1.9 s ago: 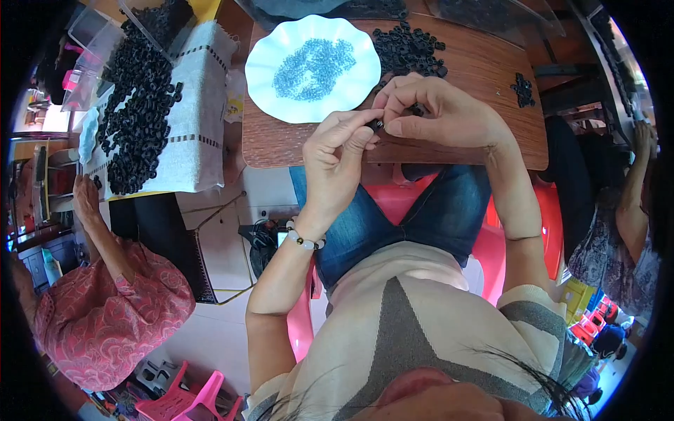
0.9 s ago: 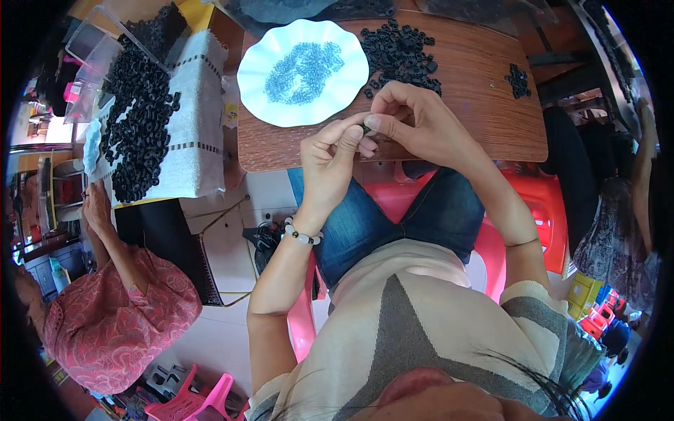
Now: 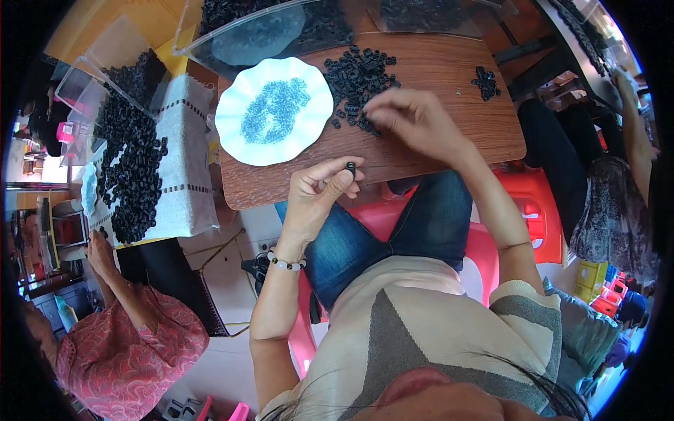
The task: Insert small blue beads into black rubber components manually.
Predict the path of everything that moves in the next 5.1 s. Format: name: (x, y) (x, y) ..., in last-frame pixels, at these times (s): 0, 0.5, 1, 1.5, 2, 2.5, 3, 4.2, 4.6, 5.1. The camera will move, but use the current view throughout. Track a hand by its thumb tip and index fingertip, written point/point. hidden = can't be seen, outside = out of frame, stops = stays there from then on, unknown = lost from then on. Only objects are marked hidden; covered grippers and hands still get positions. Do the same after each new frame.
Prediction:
black oval housing: (351, 167) (351, 167) (349, 160) (351, 162) (344, 153) (345, 155) (347, 168) (359, 176) (357, 177) (363, 181)
small black insert: hidden hidden (390, 119) (370, 149) (400, 150) (414, 172) (400, 187) (393, 182) (368, 180) (372, 180)
left hand: (350, 174)/(358, 159) (352, 174)/(359, 160) (353, 169)/(354, 151) (356, 171)/(353, 150) (350, 162)/(348, 145) (351, 162)/(348, 146) (351, 175)/(350, 158) (357, 181)/(361, 162) (357, 186)/(359, 160) (359, 189)/(367, 166)
right hand: (376, 117)/(368, 110) (395, 70)/(398, 69) (395, 115)/(377, 112) (376, 154)/(361, 148) (408, 149)/(398, 143) (421, 172)/(414, 166) (407, 192)/(405, 184) (400, 186)/(396, 176) (377, 183)/(371, 171) (378, 183)/(376, 177)

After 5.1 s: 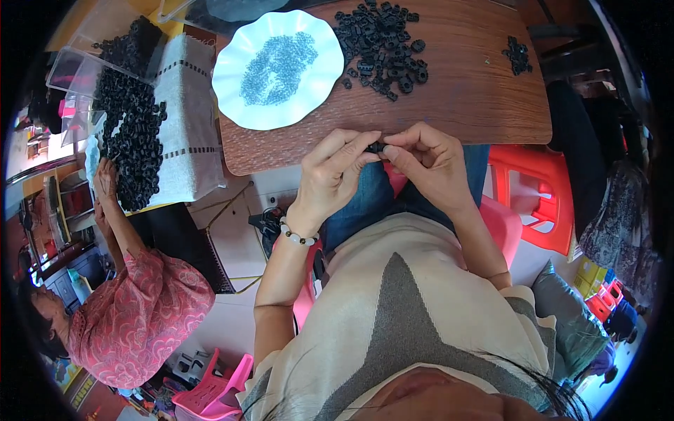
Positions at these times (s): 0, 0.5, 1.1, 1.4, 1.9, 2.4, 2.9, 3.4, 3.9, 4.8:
black oval housing: (373, 147) (382, 157) (385, 163) (382, 158) (384, 158) (389, 161) (385, 165) (391, 170) (377, 156) hidden
small black insert: (382, 147) (387, 158) (391, 162) (388, 159) (390, 157) (394, 159) (392, 163) (397, 170) (386, 150) hidden
left hand: (368, 155)/(377, 133) (369, 167)/(382, 143) (371, 169)/(386, 149) (371, 163)/(384, 144) (375, 166)/(385, 145) (378, 168)/(391, 147) (373, 170)/(388, 150) (381, 178)/(393, 156) (376, 169)/(378, 146) (375, 155)/(365, 128)
right hand: (389, 152)/(386, 144) (394, 158)/(391, 156) (398, 162)/(394, 155) (395, 162)/(392, 157) (394, 158)/(393, 155) (400, 160)/(398, 157) (398, 165)/(384, 143) (410, 172)/(369, 161) (398, 151)/(363, 145) outside

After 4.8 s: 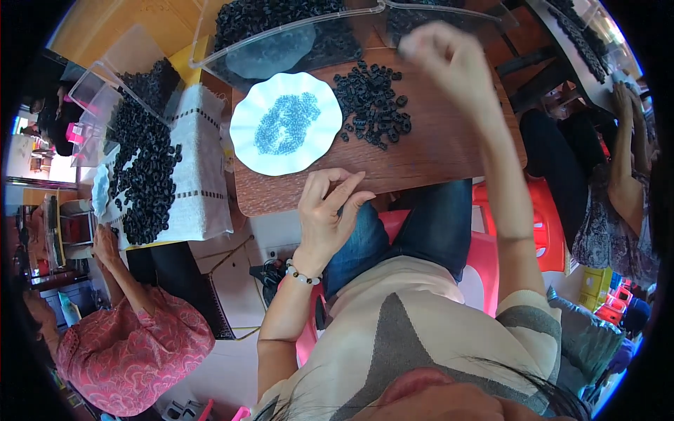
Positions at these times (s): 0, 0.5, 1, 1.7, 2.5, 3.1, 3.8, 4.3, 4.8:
black oval housing: hidden hidden hidden (344, 173) (303, 159) (299, 158) (306, 163) (326, 172) (357, 190)
small bluish metal spring: hidden hidden hidden hidden hidden (300, 112) (309, 151) hidden hidden
left hand: (370, 196)/(362, 173) (363, 191)/(362, 186) (359, 189)/(358, 184) (348, 181)/(342, 160) (305, 164)/(300, 155) (299, 164)/(297, 149) (307, 171)/(304, 152) (326, 181)/(325, 165) (357, 200)/(364, 183)
right hand: (410, 48)/(409, 46) (398, 87)/(397, 81) (389, 110)/(387, 99) (355, 170)/(353, 160) (302, 111)/(301, 104) (302, 111)/(301, 105) (314, 149)/(308, 143) (338, 174)/(327, 165) (377, 161)/(369, 150)

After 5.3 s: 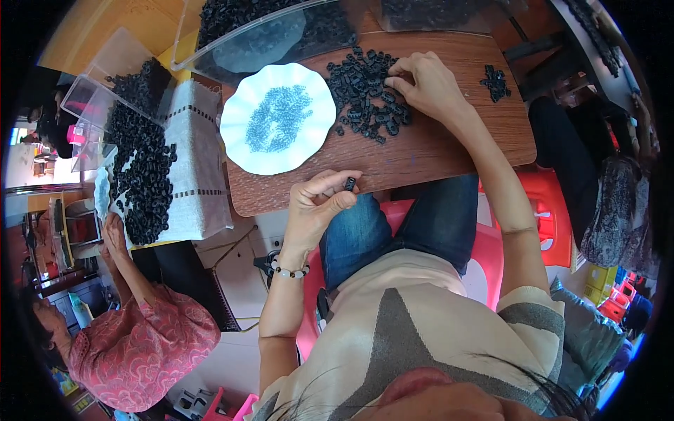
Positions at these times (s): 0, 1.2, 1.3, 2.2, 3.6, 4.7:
small black insert: hidden (353, 165) (350, 168) (355, 174) (366, 181) (357, 172)
left hand: (356, 198)/(356, 174) (355, 185)/(349, 159) (354, 185)/(347, 159) (352, 187)/(352, 166) (352, 195)/(357, 171) (361, 194)/(351, 171)
right hand: (393, 78)/(395, 72) (363, 166)/(356, 160) (362, 168)/(354, 161) (365, 174)/(363, 172) (367, 181)/(357, 170) (362, 173)/(360, 171)

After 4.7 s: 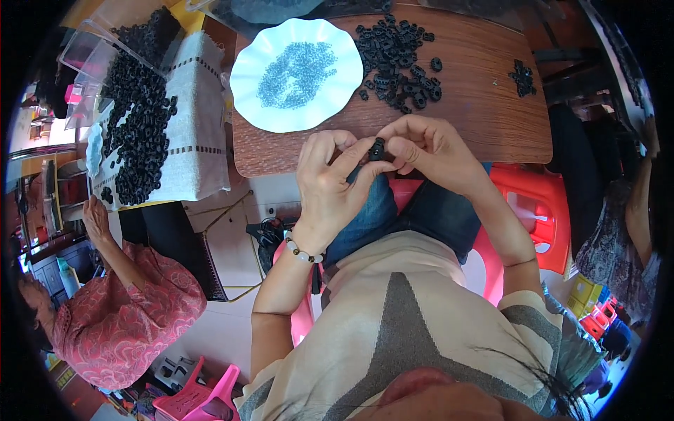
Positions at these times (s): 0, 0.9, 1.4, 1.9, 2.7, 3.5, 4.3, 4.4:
black oval housing: (436, 64) (436, 64) (434, 63) (354, 129) (325, 121) (326, 121) (314, 117) (314, 118)
left hand: (380, 167)/(374, 141) (383, 157)/(386, 148) (371, 153)/(375, 142) (355, 142)/(355, 116) (330, 129)/(333, 112) (329, 127)/(334, 113) (318, 123)/(321, 108) (317, 124)/(321, 108)
right hand: (386, 144)/(381, 143) outside (432, 67)/(438, 62) (364, 134)/(357, 122) (345, 56)/(346, 53) (339, 53)/(334, 48) (330, 71)/(334, 72) (330, 71)/(334, 73)

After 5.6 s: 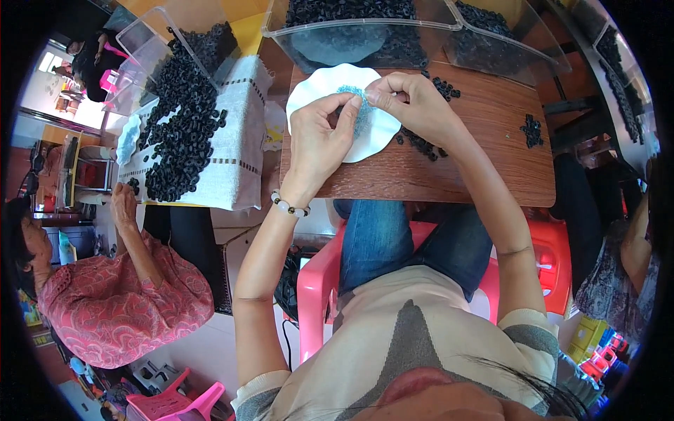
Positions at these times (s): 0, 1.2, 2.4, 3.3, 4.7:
black oval housing: hidden hidden (394, 152) (407, 166) hidden
small bluish metal spring: (363, 98) hidden (441, 181) (435, 169) hidden
left hand: (358, 103)/(357, 101) (344, 97)/(352, 115) (396, 159)/(399, 140) (409, 171)/(413, 158) (416, 204)/(420, 182)
right hand: (367, 98)/(369, 99) (376, 101)/(375, 97) (455, 143)/(458, 137) (441, 172)/(438, 168) (423, 195)/(430, 194)

